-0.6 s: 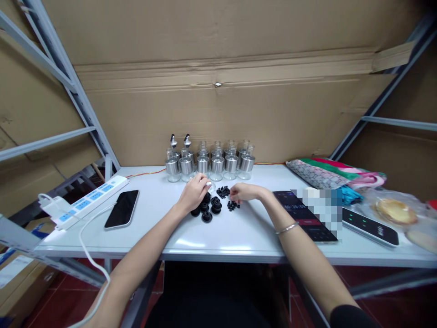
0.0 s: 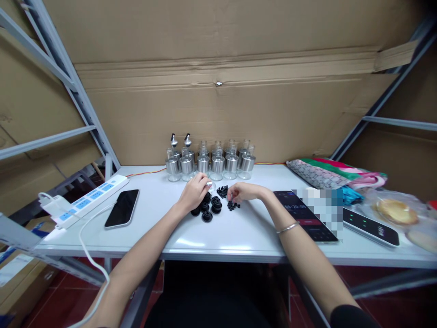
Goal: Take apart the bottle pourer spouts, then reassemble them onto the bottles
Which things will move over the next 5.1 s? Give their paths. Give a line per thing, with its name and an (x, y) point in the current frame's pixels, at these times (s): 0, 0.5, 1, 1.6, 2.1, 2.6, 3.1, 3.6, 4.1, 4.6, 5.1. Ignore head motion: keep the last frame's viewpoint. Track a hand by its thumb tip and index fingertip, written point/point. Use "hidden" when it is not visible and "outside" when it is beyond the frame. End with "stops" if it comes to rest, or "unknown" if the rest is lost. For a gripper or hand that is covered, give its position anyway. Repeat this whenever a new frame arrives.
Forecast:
left hand: (210, 184)/(211, 185) (210, 184)/(211, 185) (210, 185)/(211, 186) (210, 185)/(212, 186) (211, 185)/(212, 187) (211, 186)/(212, 187) (212, 186)/(213, 187) (208, 182)/(214, 175) (217, 191)/(215, 178) (214, 191)/(215, 182) (219, 193)/(215, 183)
right hand: (236, 202)/(230, 202) (239, 201)/(237, 202) (231, 200)/(238, 203) (224, 197)/(233, 200) (226, 204)/(230, 204) (224, 204)/(231, 204) (226, 210)/(229, 200) (211, 183)/(208, 185) (214, 175)/(220, 189) (214, 185)/(215, 188) (216, 177)/(222, 193)

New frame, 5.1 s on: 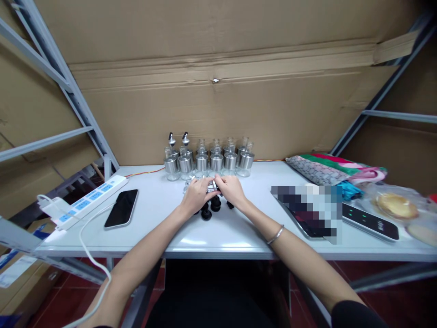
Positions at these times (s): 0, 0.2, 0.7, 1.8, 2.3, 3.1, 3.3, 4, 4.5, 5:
silver pourer spout: (211, 186) (211, 186) (212, 186) (212, 175) (214, 178) (205, 176) (204, 178) (205, 176) (202, 180) (204, 177)
left hand: (218, 192)/(214, 181) (220, 192)/(215, 181) (221, 189)/(217, 185) (221, 180)/(219, 170) (222, 184)/(220, 173) (211, 180)/(213, 175) (208, 180)/(211, 178) (211, 183)/(212, 173) (208, 180)/(209, 183) (211, 184)/(210, 175)
right hand: (215, 175)/(221, 191) (215, 175)/(224, 190) (216, 175)/(226, 189) (215, 162)/(222, 180) (218, 167)/(221, 182) (213, 181)/(209, 179) (214, 181)/(208, 182) (213, 178)/(214, 177) stops

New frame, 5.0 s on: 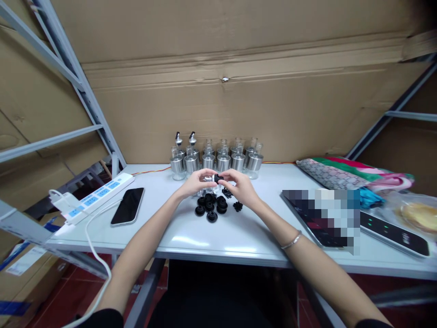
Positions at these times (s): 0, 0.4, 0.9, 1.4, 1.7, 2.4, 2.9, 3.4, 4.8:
black rubber stopper: (217, 179) (222, 174) (218, 181) (218, 195) (219, 195) (217, 196) hidden hidden hidden
glass bottle with steel sleeve: (193, 154) (193, 154) (193, 154) (193, 154) (193, 154) (193, 154) (193, 154) (195, 157) (242, 169)
silver pourer spout: (192, 138) (192, 138) (192, 138) (192, 138) (192, 138) (192, 138) (192, 138) (192, 135) (240, 148)
left hand: (218, 185)/(217, 176) (211, 177)/(210, 172) (210, 184)/(208, 175) (210, 184)/(210, 176) (210, 184)/(210, 176) (211, 185)/(211, 177) (211, 183)/(211, 176) (195, 137)/(192, 128) (273, 152)/(251, 150)
right hand: (218, 181)/(218, 178) (224, 176)/(221, 173) (219, 182)/(218, 178) (221, 198)/(217, 195) (219, 196)/(216, 195) (219, 195)/(215, 195) (217, 193)/(216, 192) (227, 174)/(226, 179) (221, 173)/(240, 156)

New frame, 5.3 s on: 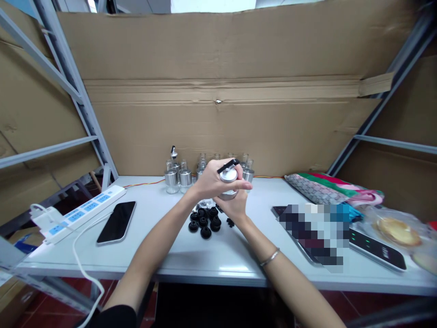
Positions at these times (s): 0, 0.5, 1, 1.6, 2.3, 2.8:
glass bottle with steel sleeve: (230, 189) (229, 215) (240, 210) (231, 194) (205, 171) (180, 172)
silver pourer spout: (229, 171) (217, 164) (220, 158) (210, 157) (182, 147) (172, 151)
left hand: (258, 190)/(238, 180) (225, 176)/(224, 179) (218, 146)/(232, 167) (231, 167)/(222, 168) (199, 158)/(197, 157) (176, 157)/(180, 156)
right hand: (213, 192)/(225, 175) (239, 237)/(214, 218) (255, 221)/(222, 216) (237, 196)/(215, 194) (237, 171)/(221, 175) (236, 175)/(230, 176)

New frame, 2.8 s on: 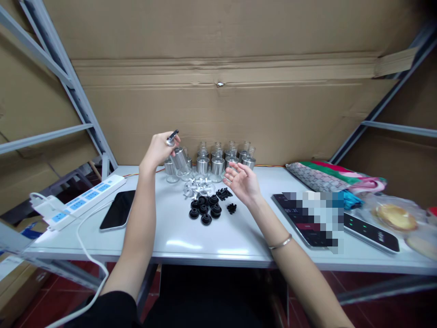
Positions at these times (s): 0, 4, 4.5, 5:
glass bottle with steel sleeve: (180, 160) (189, 158) stops
right hand: (238, 164)/(232, 164) (227, 181)/(221, 180) (211, 177)/(214, 178) (220, 184)/(217, 186)

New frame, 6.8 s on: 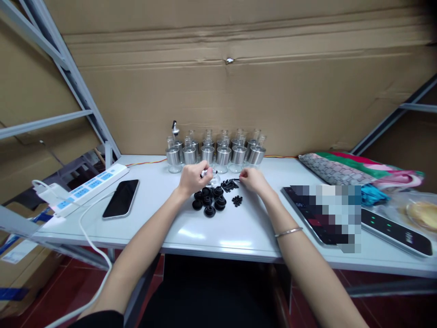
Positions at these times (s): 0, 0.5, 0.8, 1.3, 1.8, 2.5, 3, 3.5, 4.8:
silver pourer spout: (205, 173) (203, 173) (202, 172) (202, 172) (203, 172) (207, 172) (214, 172) stops
left hand: (209, 169)/(206, 175) (207, 168)/(204, 176) (207, 168)/(204, 175) (206, 168)/(202, 176) (206, 168)/(202, 176) (210, 168)/(208, 176) (218, 173)/(217, 173) (220, 175)/(219, 177) (219, 174)/(218, 173)
right hand: (241, 179)/(238, 180) (240, 182)/(238, 185) (242, 180)/(240, 182) (240, 181)/(239, 183) (237, 181)/(234, 183) (219, 170)/(218, 175) (220, 169)/(220, 175) (221, 165)/(228, 179) (229, 178)/(234, 187)

